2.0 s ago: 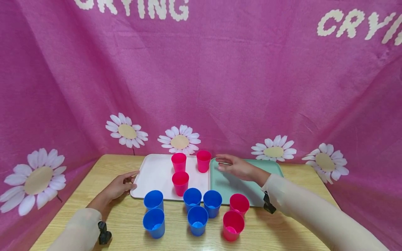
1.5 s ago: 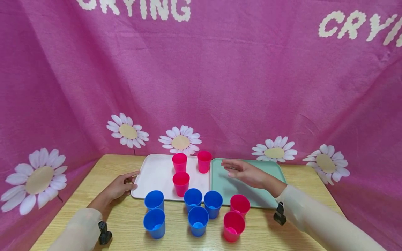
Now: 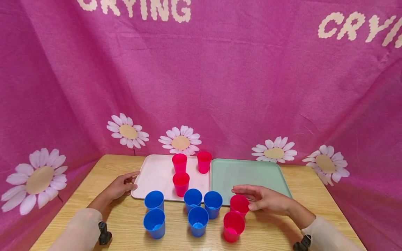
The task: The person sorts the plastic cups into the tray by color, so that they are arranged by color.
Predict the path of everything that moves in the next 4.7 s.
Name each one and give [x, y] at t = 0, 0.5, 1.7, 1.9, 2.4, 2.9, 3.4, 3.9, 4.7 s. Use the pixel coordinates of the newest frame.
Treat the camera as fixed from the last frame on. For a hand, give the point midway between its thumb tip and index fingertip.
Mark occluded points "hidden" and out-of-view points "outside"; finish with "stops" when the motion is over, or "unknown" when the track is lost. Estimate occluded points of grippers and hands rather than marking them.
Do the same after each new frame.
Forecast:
red plastic cup: [239, 206] [240, 206] [239, 202] [238, 200] [235, 195] [233, 189] [228, 184] [221, 180] [209, 177]
right hand: [241, 193] [241, 199] [240, 194] [239, 192] [237, 185] [234, 180] [229, 176] [223, 172] [210, 167]

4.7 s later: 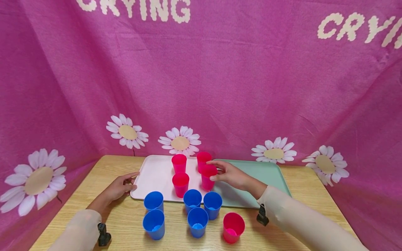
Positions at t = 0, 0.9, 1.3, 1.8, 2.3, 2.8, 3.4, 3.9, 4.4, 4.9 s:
red plastic cup: [209, 177] [200, 175] stops
right hand: [209, 168] [201, 167] [200, 168] [203, 168] [209, 169] [217, 171] [229, 177] [235, 183] [238, 192] [235, 205]

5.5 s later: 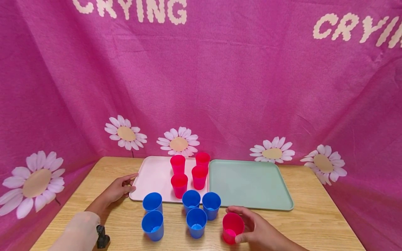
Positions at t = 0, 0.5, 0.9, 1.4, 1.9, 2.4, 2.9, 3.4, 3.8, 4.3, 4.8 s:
red plastic cup: [232, 228] [233, 227] [233, 226] [234, 220] [235, 207] [234, 193] [224, 184] [216, 182] [210, 183] [205, 184] [203, 184]
right hand: [231, 216] [231, 217] [232, 214] [233, 208] [235, 197] [234, 184] [225, 175] [217, 174] [211, 176] [206, 178] [206, 178]

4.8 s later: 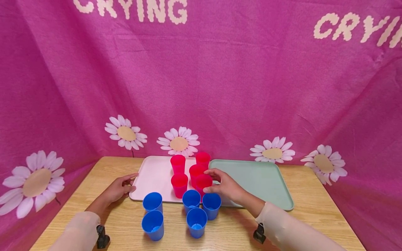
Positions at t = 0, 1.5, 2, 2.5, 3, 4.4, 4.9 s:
right hand: [206, 178] [207, 179] [218, 177] [230, 179] [247, 183] [283, 189] [284, 195]

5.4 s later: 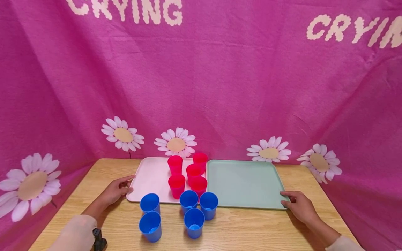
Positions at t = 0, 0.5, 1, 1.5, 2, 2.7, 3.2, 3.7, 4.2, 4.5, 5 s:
blue plastic cup: [150, 204] [150, 204] [150, 204] [150, 204] [150, 204] [151, 203] [151, 203] [151, 201] [154, 185] [164, 174] [191, 164]
left hand: [140, 180] [140, 183] [145, 188] [149, 187] [155, 191] [160, 194] [159, 195] [159, 192] [162, 175] [171, 165] [195, 155]

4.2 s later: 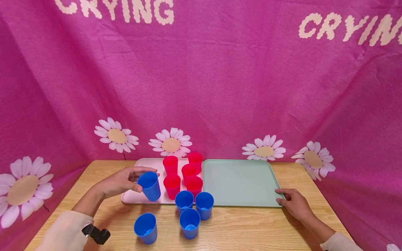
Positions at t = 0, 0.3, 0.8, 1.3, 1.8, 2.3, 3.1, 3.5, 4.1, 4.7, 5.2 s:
blue plastic cup: [150, 186] [159, 175] [186, 164] [204, 160] [214, 160] [219, 156] [235, 157] [238, 161] [238, 163] [238, 167] [238, 167]
left hand: [156, 176] [165, 165] [190, 155] [208, 151] [218, 151] [222, 147] [238, 152] [240, 157] [241, 158] [239, 152] [234, 147]

